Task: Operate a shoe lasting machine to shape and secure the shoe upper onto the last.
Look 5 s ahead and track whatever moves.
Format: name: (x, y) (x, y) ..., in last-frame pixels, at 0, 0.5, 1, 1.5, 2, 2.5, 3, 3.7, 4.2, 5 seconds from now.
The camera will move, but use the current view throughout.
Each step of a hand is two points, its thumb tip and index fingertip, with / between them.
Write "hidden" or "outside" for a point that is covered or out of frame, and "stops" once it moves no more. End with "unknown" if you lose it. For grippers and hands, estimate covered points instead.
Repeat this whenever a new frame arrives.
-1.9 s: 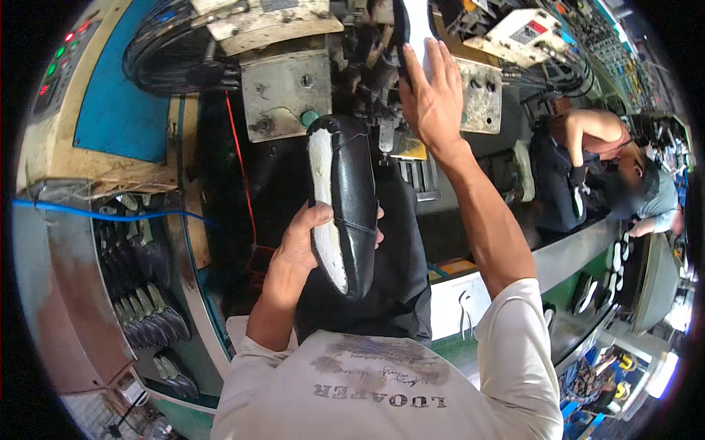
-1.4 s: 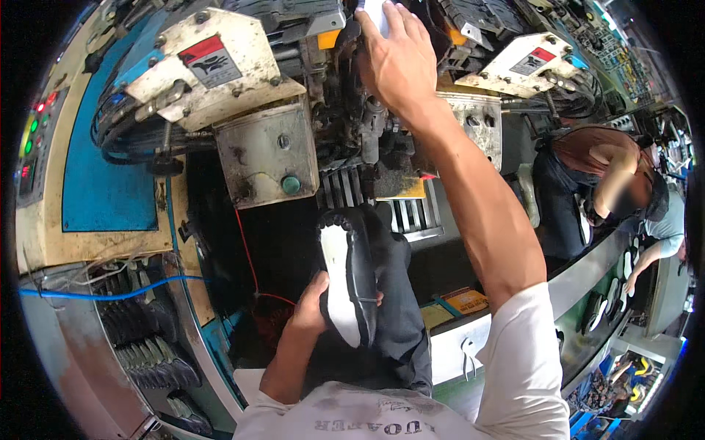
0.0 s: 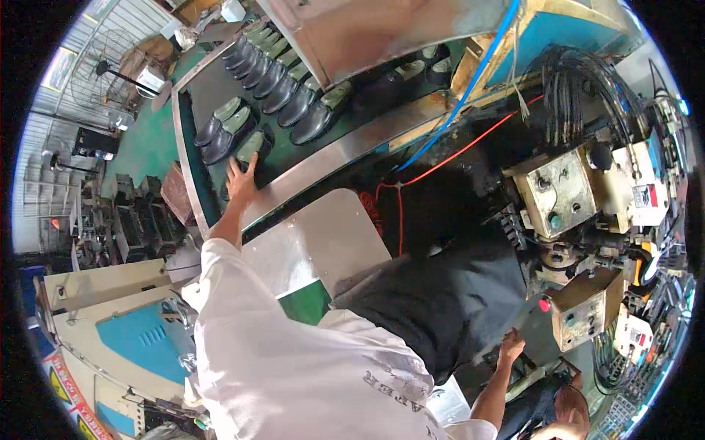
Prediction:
black loafer on green last: (251, 152) (244, 136) (238, 122) (236, 130) stops
black loafer on green last: hidden hidden hidden (653, 275) (653, 275) (653, 275) (653, 275) (630, 291) (521, 259) (258, 149)
left hand: (249, 182)/(251, 150) (239, 159)/(253, 133) (233, 146)/(247, 123) (357, 205)/(360, 194) (374, 242)/(369, 232) (364, 232)/(358, 228) (479, 228)/(480, 225) (636, 272)/(630, 278) (514, 257)/(502, 218) (268, 162)/(243, 144)
right hand: (513, 331)/(510, 329) (531, 310)/(532, 307) (528, 347)/(528, 348) (507, 304)/(519, 300) (496, 289)/(507, 285) (488, 290)/(498, 285) (491, 284)/(503, 282) (502, 289)/(504, 289) (502, 295)/(511, 290) (509, 58)/(500, 37)

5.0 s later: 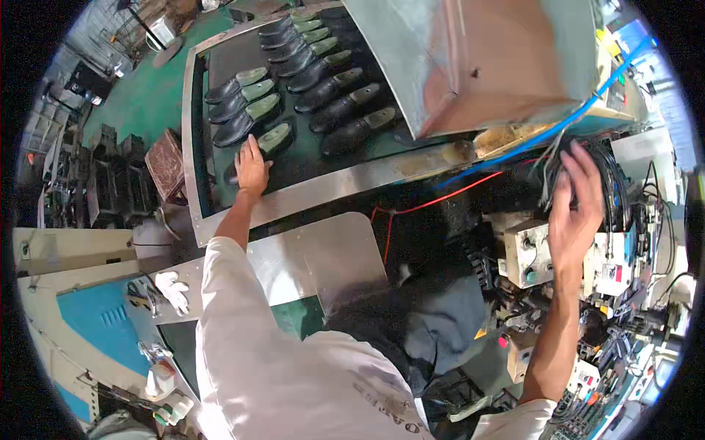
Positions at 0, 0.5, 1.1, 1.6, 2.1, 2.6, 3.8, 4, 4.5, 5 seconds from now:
black loafer on green last: (247, 120) (243, 121) (235, 103) (230, 81) (235, 69) (228, 67) hidden hidden hidden hidden
black loafer on green last: (262, 150) (254, 137) (245, 118) (236, 94) (240, 80) (233, 78) hidden hidden hidden hidden
black loafer on green last: (241, 101) (241, 101) (232, 86) (227, 69) (232, 59) (224, 59) hidden hidden hidden hidden
black loafer on green last: (236, 85) (236, 85) (228, 70) (225, 56) (230, 47) (222, 48) hidden hidden hidden hidden
left hand: (265, 164)/(244, 138) (262, 159)/(237, 131) (252, 140)/(229, 115) (242, 116)/(222, 93) (245, 102)/(227, 80) (238, 100)/(219, 77) (448, 311)/(460, 312) (451, 311)/(461, 314) (459, 261)/(464, 260) (441, 228)/(438, 222)
right hand: (563, 174)/(563, 154) (434, 39)/outside (452, 46)/(440, 15) (465, 60)/(474, 23) unknown

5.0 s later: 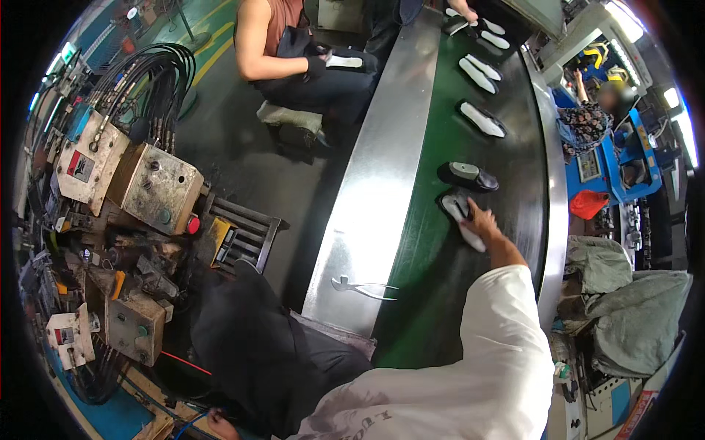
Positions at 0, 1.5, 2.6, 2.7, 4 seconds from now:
black loafer on green last: (465, 221) (224, 381) (107, 304) (97, 292) (69, 236)
left hand: (215, 407)/(215, 406) (223, 397)/(200, 380) (215, 340)/(205, 335) (221, 335)/(210, 330) (215, 338)/(203, 334)
right hand: (462, 225)/(471, 197) (264, 372)/(220, 355) (147, 333)/(115, 331) (128, 318)/(98, 317) (80, 261)/(66, 255)

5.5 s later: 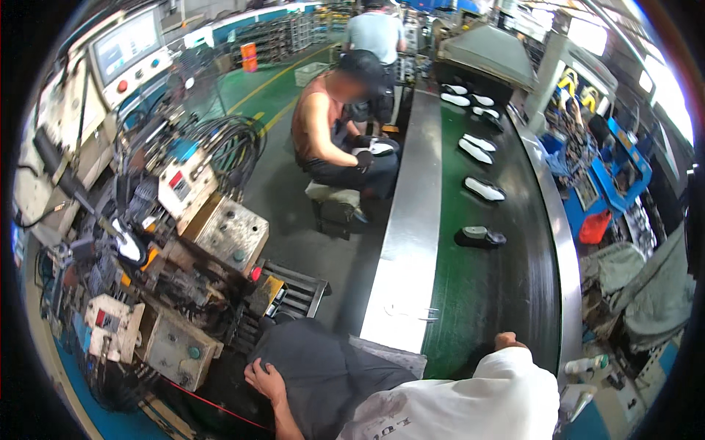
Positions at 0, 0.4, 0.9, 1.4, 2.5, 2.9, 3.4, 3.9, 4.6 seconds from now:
black loafer on green last: (128, 244) (128, 244) (128, 244) (128, 244) (128, 244) (128, 244) (128, 244) (128, 244) (183, 261)
black loafer on green last: (481, 236) (481, 236) (494, 237) (477, 266) (310, 376) (278, 368) (289, 376) (287, 363) (213, 269)
left hand: (272, 362)/(264, 357) (250, 372)/(242, 364) (242, 413)/(236, 408) (250, 378)/(244, 371) (269, 360)/(270, 344) (274, 377)/(253, 354) (301, 383)/(281, 365) (270, 351)/(268, 349) (165, 257)/(175, 255)
right hand: (499, 345)/(503, 340) (472, 294)/(487, 286) (481, 248)/(483, 231) (464, 285)/(482, 277) (327, 382)/(333, 359) (324, 379)/(303, 338) (336, 377)/(306, 345) (329, 373)/(296, 351) (264, 298)/(236, 279)

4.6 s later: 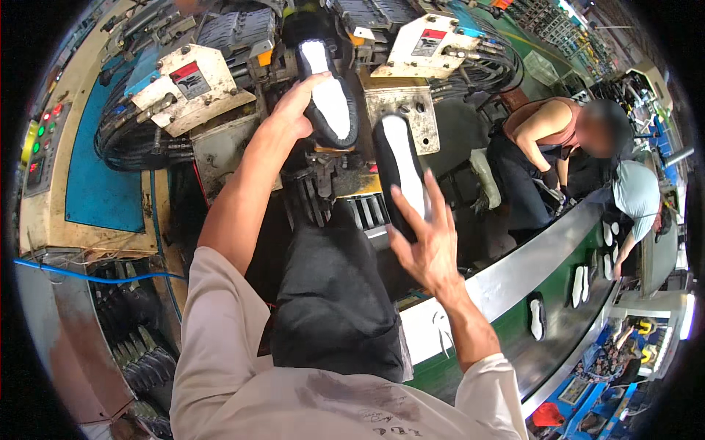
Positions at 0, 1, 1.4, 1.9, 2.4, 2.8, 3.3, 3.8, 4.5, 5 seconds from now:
black loafer on green last: (327, 93) (290, 274) (290, 273) (291, 275) (230, 341) (194, 405) (170, 404) (163, 398) hidden hidden
black loafer on green last: (402, 176) (308, 63) (303, 38) (300, 26) hidden hidden hidden hidden hidden hidden
black loafer on green last: (536, 317) (536, 317) (536, 317) (536, 317) (536, 317) (536, 317) (536, 317) (536, 317) (536, 317) (520, 319)
left hand: (320, 76)/(330, 82) (282, 269)/(274, 258) (285, 270)/(276, 257) (285, 271)/(277, 259) (220, 342)/(215, 340) (219, 414)/(194, 404) (188, 415)/(168, 399) (177, 411)/(167, 411) (201, 346)/(199, 337) (204, 321)/(209, 321)
right hand: (392, 233)/(392, 191) (310, 103)/(308, 73) (300, 51)/(301, 29) (298, 38)/(300, 18) (380, 190)/(375, 174) (401, 227)/(397, 221) (428, 227)/(428, 228) (423, 249)/(422, 244) (478, 360)/(487, 359) (520, 333)/(536, 321)

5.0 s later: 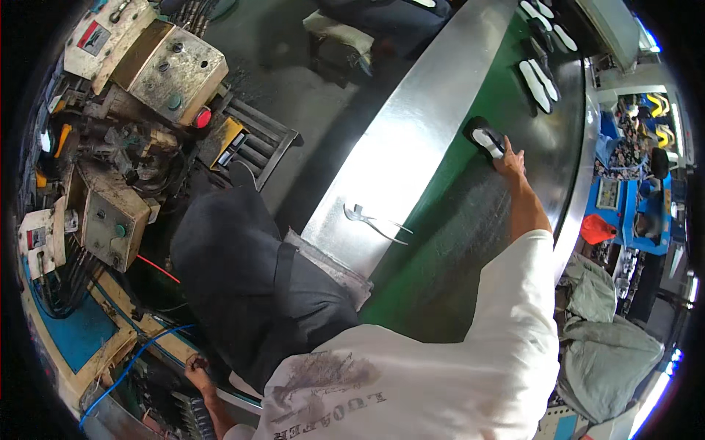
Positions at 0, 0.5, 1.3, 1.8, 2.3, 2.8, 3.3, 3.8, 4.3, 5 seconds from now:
black loafer on green last: hidden hidden (100, 136) (100, 136) (100, 136) (100, 136) (100, 136) (113, 238) (190, 294) (193, 296)
black loafer on green last: (488, 143) (489, 167) (203, 289) (166, 308) (177, 308) (182, 304) (131, 232) (62, 147) (83, 152) (100, 146)
left hand: (194, 357)/(196, 354) (167, 316)/(172, 313) (176, 259)/(170, 228) (167, 327)/(145, 279) (168, 311)/(160, 285) (167, 284)/(168, 279) (82, 185)/(89, 177) (104, 250)/(103, 228) (178, 300)/(179, 297) (181, 294)/(181, 294)
right hand: (496, 159)/(506, 136) (482, 175)/(505, 162) (244, 292)/(248, 241) (232, 287)/(191, 261) (236, 292)/(196, 267) (238, 304)/(204, 314) (215, 246)/(179, 223) (97, 177)/(68, 163) (132, 190)/(126, 146) (151, 178)/(149, 156)

